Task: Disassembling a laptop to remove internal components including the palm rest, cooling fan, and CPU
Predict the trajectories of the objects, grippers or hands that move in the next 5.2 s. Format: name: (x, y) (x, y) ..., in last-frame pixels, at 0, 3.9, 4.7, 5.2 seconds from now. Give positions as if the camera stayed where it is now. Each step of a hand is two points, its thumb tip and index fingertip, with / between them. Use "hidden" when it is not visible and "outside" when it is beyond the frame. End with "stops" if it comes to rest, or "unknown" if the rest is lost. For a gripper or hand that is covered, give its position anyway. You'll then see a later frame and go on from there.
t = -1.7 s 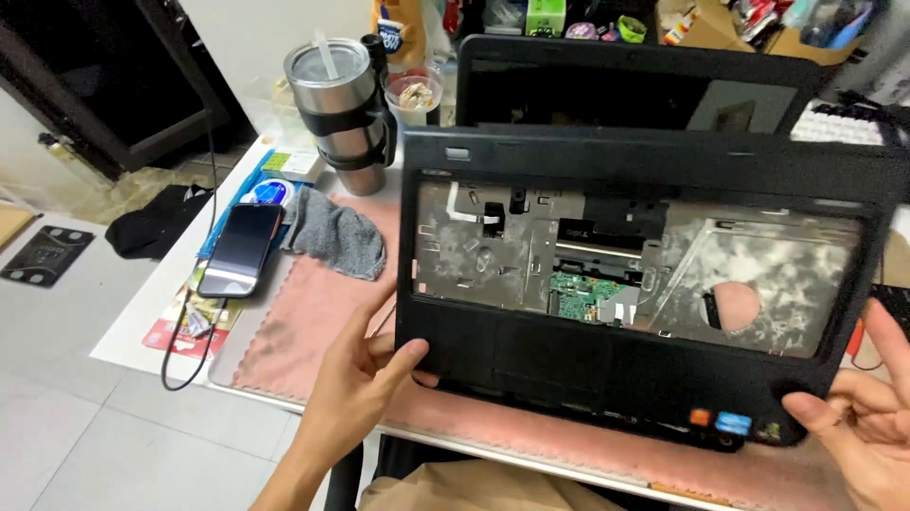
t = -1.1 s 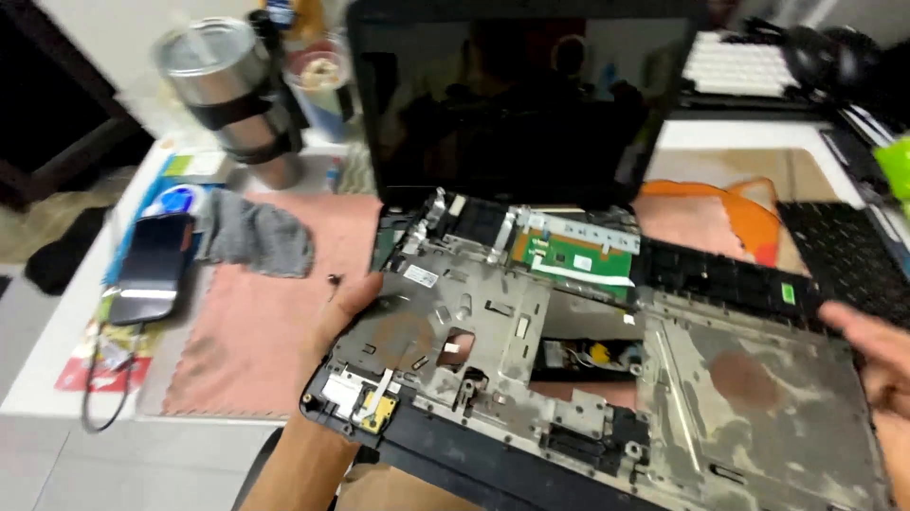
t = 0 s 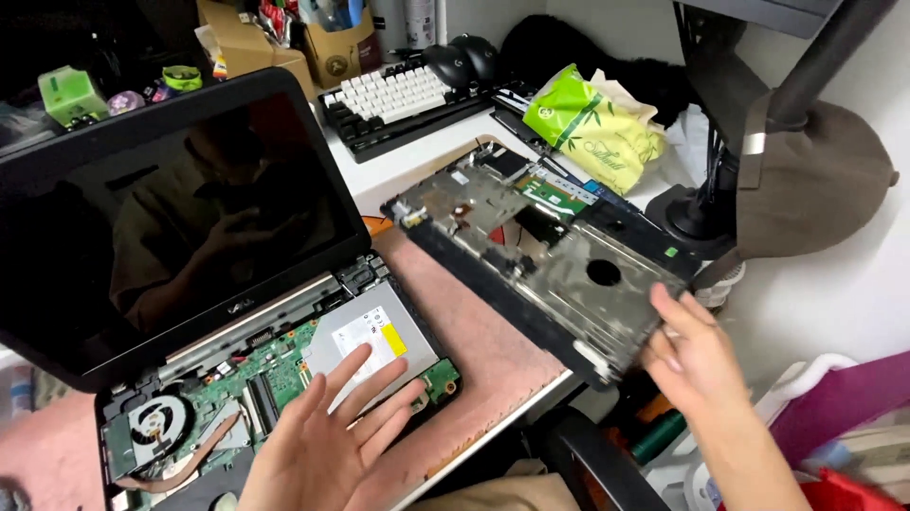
black laptop palm rest: (547, 255) (429, 249) stops
thin flathead precision screwdriver: hidden (243, 275) (287, 331) (278, 338)
left hand: (318, 372)/(373, 347) outside outside outside/(18, 418)
right hand: (659, 292)/(673, 295) (246, 290)/(241, 279) (294, 345)/(284, 324) (282, 342)/(275, 331)

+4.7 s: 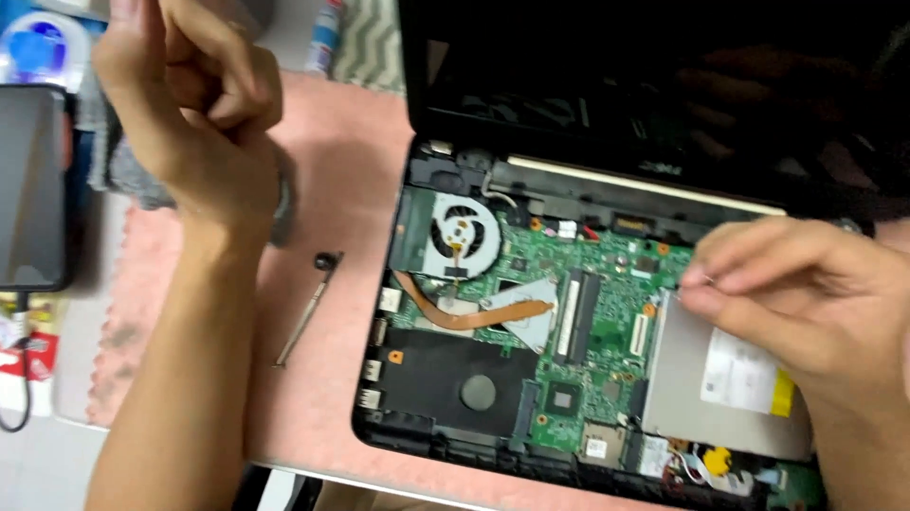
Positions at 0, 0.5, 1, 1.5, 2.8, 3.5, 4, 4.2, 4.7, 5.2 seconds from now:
thin flathead precision screwdriver: (702, 281) (676, 273) (653, 270) (570, 250) (283, 271) stops
silver Phillips precision screwdriver: (306, 315) (306, 315) (306, 315) (306, 315) (286, 336) (507, 257) (545, 285) (523, 288) (473, 287) hidden
left hand: (149, 13)/(234, 101) (360, 55)/(353, 134) (378, 81)/(361, 144) outside/(203, 42) (178, 12)/(229, 82) (327, 82)/(323, 130) (444, 167)/(436, 182) (441, 163)/(437, 177) (428, 165)/(423, 178) (427, 165)/(419, 180)
right hand: (691, 305)/(724, 281) (677, 285)/(684, 264) (675, 299)/(675, 275) (447, 302)/(428, 294) (274, 337)/(277, 335) (488, 260)/(498, 235) (512, 310)/(539, 283) (502, 312)/(514, 280) (453, 320)/(462, 284) (438, 297)/(512, 295)

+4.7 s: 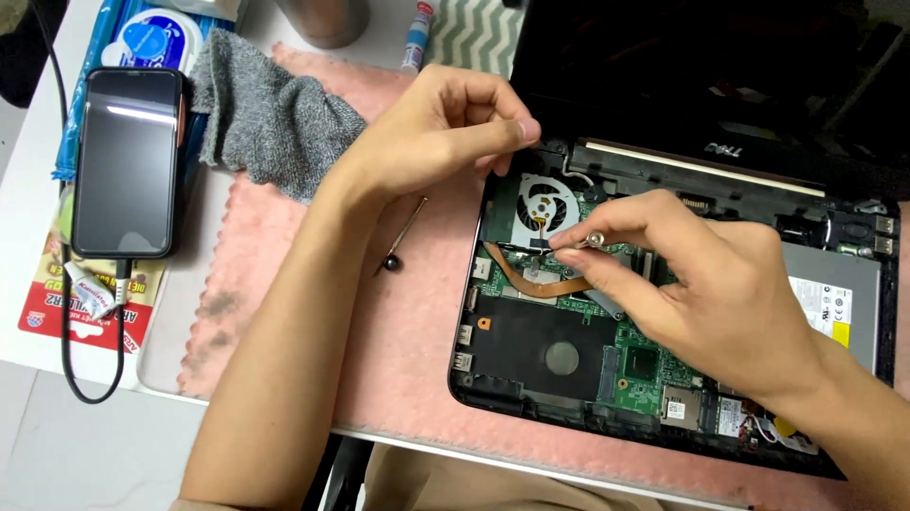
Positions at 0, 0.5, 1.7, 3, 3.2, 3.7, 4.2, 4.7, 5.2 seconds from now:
right hand: (568, 266)/(580, 230) (537, 256)/(613, 248) (616, 268)/(567, 293) (606, 265)/(573, 244) (603, 271)/(569, 251) (605, 278)/(578, 258) (585, 284)/(605, 283) (656, 273)/(630, 316) (633, 278)/(644, 310)

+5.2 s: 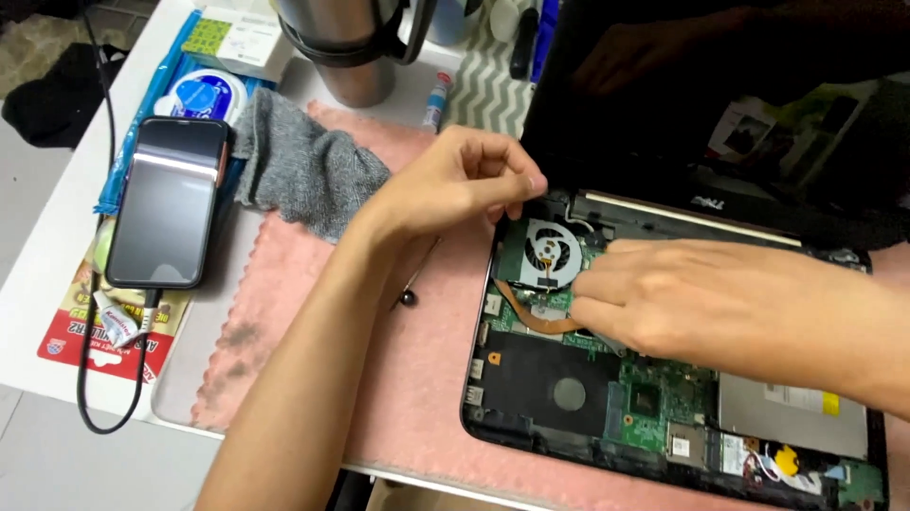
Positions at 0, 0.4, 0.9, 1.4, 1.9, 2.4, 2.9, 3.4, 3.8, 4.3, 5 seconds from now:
right hand: (636, 319)/(648, 348) (588, 326)/(633, 326) (613, 319)/(646, 326) (622, 334)/(634, 349) (619, 330)/(644, 350) (636, 308)/(648, 341) (642, 306)/(706, 306) (643, 299)/(729, 304) (626, 285)/(708, 313) (717, 290)/(708, 325) (731, 293)/(723, 324)

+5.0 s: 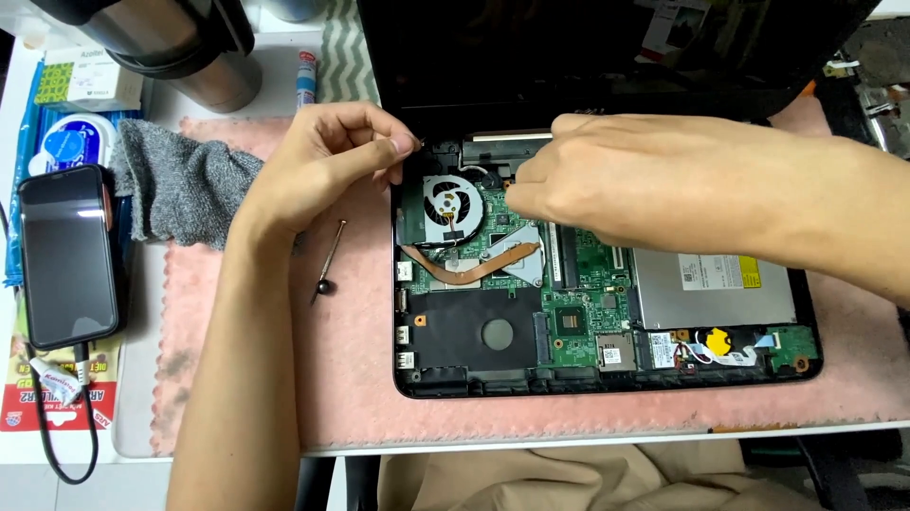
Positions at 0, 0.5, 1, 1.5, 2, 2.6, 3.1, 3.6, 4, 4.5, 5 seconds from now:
left hand: (405, 145)/(413, 150) (407, 146)/(414, 149) (403, 147)/(413, 149) (402, 148)/(411, 150) (400, 148)/(409, 151) (400, 149)/(408, 151) (400, 151)/(410, 153) (400, 150)/(410, 152) (408, 163)/(413, 167) (477, 296)/(452, 293) (490, 279)/(482, 278)
right hand: (602, 192)/(594, 223) (600, 193)/(600, 227) (547, 270)/(617, 263) (568, 275)/(606, 287) (587, 260)/(594, 306) (533, 309)/(607, 294) (577, 274)/(598, 300) (576, 264)/(596, 305) (547, 309)/(608, 295) (577, 276)/(602, 317) (585, 274)/(592, 304)

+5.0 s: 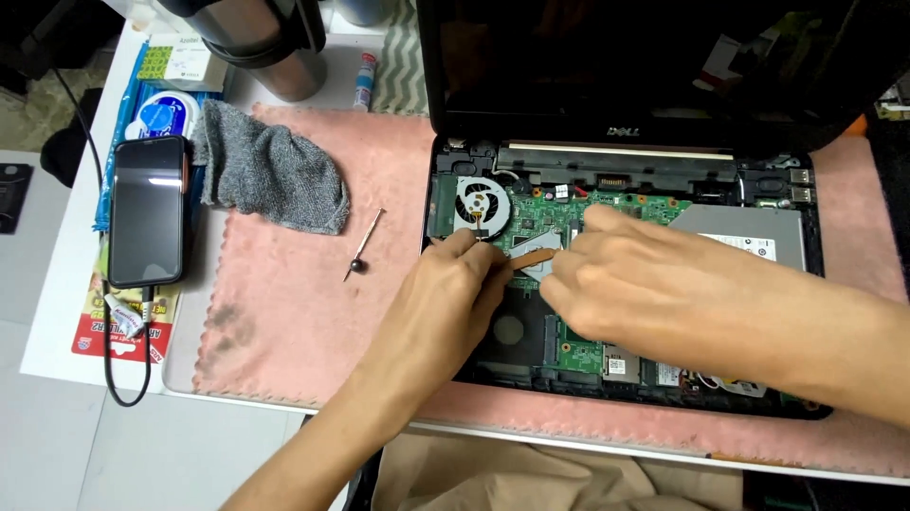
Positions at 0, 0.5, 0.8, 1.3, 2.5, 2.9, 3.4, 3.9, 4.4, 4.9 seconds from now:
silver Phillips precision screwdriver: hidden hidden hidden (622, 235) (553, 228) (562, 233) (562, 231) (594, 192) (576, 189) (619, 169)
cooling fan with copper heatsink: (479, 207) (479, 207) (481, 202) (486, 200) (484, 196) (489, 202) (491, 200) (412, 145) (288, 173) (300, 182)
left hand: (507, 272)/(500, 271) (508, 273)/(502, 271) (510, 272)/(497, 263) (507, 272)/(486, 263) (453, 259)/(442, 179) (459, 263)/(504, 166) (453, 243)/(474, 199) (378, 209)/(390, 144) (313, 204)/(245, 208) (322, 210)/(268, 197)
right hand: (596, 278)/(600, 307) (567, 300)/(610, 292) (624, 268)/(693, 255) (579, 238)/(562, 233) (560, 248)/(550, 223) (566, 250)/(557, 227) (571, 249)/(562, 224) (604, 221)/(585, 200) (595, 220)/(582, 204) (647, 189)/(641, 161)

